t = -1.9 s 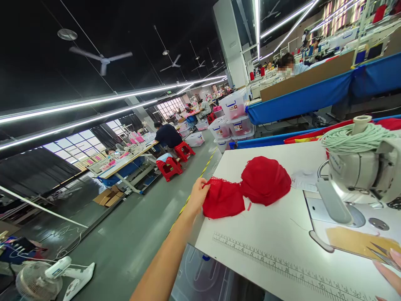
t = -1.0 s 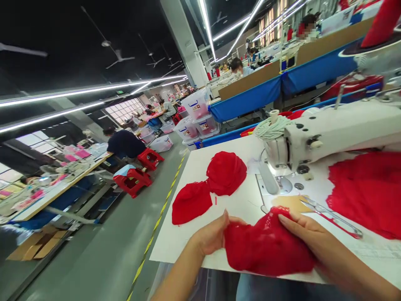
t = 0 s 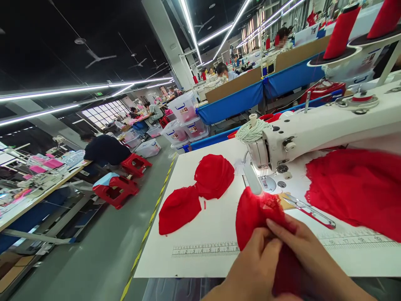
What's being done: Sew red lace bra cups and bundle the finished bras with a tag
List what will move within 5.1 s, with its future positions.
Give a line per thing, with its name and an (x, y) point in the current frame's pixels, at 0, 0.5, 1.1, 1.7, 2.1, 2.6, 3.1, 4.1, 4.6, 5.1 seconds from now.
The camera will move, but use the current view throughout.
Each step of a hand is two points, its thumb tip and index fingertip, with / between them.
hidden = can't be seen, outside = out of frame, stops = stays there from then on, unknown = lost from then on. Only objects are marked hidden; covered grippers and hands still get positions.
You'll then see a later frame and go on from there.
red lace bra cup piece: (263, 227) (288, 247) (288, 238) (284, 238) (271, 239) (261, 239) (264, 232) (264, 222) (261, 222) (256, 216)
left hand: (294, 275)/(280, 252) (266, 205)/(264, 216) (266, 203)/(261, 210) (261, 197)/(254, 211) (250, 188)/(247, 204) (242, 185)/(241, 197) (252, 198)/(260, 201) (252, 193)/(253, 194) (246, 189)/(244, 192) (238, 188)/(241, 190)
right hand: (267, 223)/(263, 219) (279, 215)/(272, 215) (278, 202)/(269, 200) (268, 205)/(264, 200) (259, 211)/(266, 226) (259, 220)/(255, 230) (267, 203)/(261, 215) (266, 200)/(261, 196) (256, 205)/(249, 212) (258, 212)/(250, 208)

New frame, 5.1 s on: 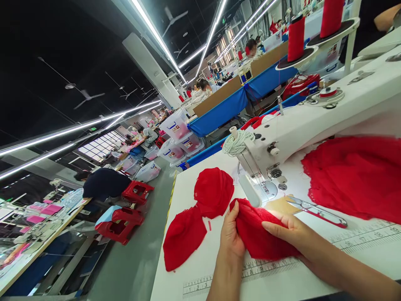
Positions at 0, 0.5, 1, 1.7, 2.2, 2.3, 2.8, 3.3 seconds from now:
red lace bra cup piece: (262, 232) (268, 232) (259, 227) (254, 225) (257, 223) (257, 222) (254, 221) (269, 219)
left hand: (239, 201)/(242, 203) (255, 209)/(258, 200) (245, 202)/(244, 204) (235, 201)/(237, 204) (240, 202)/(240, 199) (240, 201)/(239, 198) (234, 202)/(235, 202) (250, 205)/(252, 196)
right hand: (261, 228)/(253, 224) (270, 209)/(264, 203) (266, 221)/(261, 222) (264, 232)/(280, 251) (276, 211)/(289, 233) (279, 208)/(292, 232) (276, 216)/(283, 235) (278, 209)/(271, 199)

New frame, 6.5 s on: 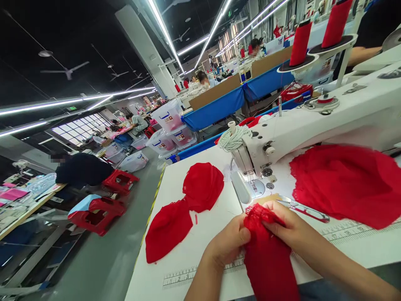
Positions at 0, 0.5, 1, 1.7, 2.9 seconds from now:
red lace bra cup piece: (268, 253) (269, 252) (262, 252) (257, 252) (254, 251)
left hand: (253, 229)/(270, 227) (260, 232)/(265, 226) (255, 221)/(258, 218) (253, 221)/(257, 216) (250, 217)/(251, 216)
right hand: (258, 216)/(259, 218) (263, 204)/(259, 213) unknown

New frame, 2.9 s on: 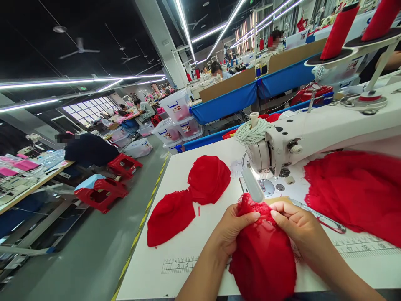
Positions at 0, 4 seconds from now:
red lace bra cup piece: (170, 217) (190, 272)
left hand: (263, 216)/(261, 215) (177, 226)/(184, 233)
right hand: (269, 211)/(263, 218) (261, 278)/(247, 245)

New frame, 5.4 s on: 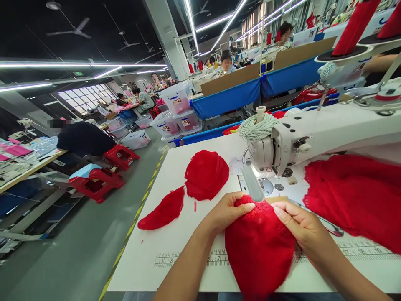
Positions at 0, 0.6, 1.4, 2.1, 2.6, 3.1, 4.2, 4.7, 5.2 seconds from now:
red lace bra cup piece: (259, 247) (261, 248) (281, 253) (287, 259) (260, 229) (280, 251) (273, 237) (269, 238) (290, 244)
left hand: (258, 206)/(248, 211) (264, 213)/(250, 218) (287, 250)/(268, 250) (292, 271)/(296, 266) (244, 201)/(250, 204) (262, 209)/(260, 217) (262, 207)/(258, 216) (251, 202)/(246, 212) (275, 214)/(277, 212)
right hand: (273, 208)/(266, 214) (272, 208)/(268, 216) (288, 199)/(291, 205) (284, 197)/(288, 205) unknown

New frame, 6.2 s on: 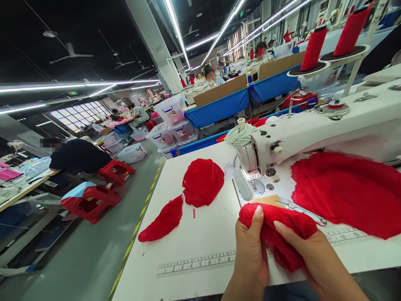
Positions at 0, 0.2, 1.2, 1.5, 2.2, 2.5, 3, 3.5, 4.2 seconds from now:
red lace bra cup piece: (279, 232) (279, 233) (272, 237) (271, 237) (258, 235) (255, 229) (253, 230) (243, 225) (238, 214)
left hand: (262, 207)/(268, 202) (260, 205)/(267, 201) (253, 215)/(265, 211) (256, 217)/(259, 208) (229, 212)/(226, 214) (225, 217)/(241, 213) (252, 220)/(256, 214) (236, 211)/(233, 210) (235, 201)/(235, 203)
right hand: (273, 218)/(270, 211) (271, 220)/(268, 214) (274, 231)/(272, 238) (274, 230)/(272, 236) (278, 242)/(278, 250) (272, 231)/(265, 230) (264, 234)/(257, 231) (264, 242)/(265, 246) (258, 211)/(257, 224)

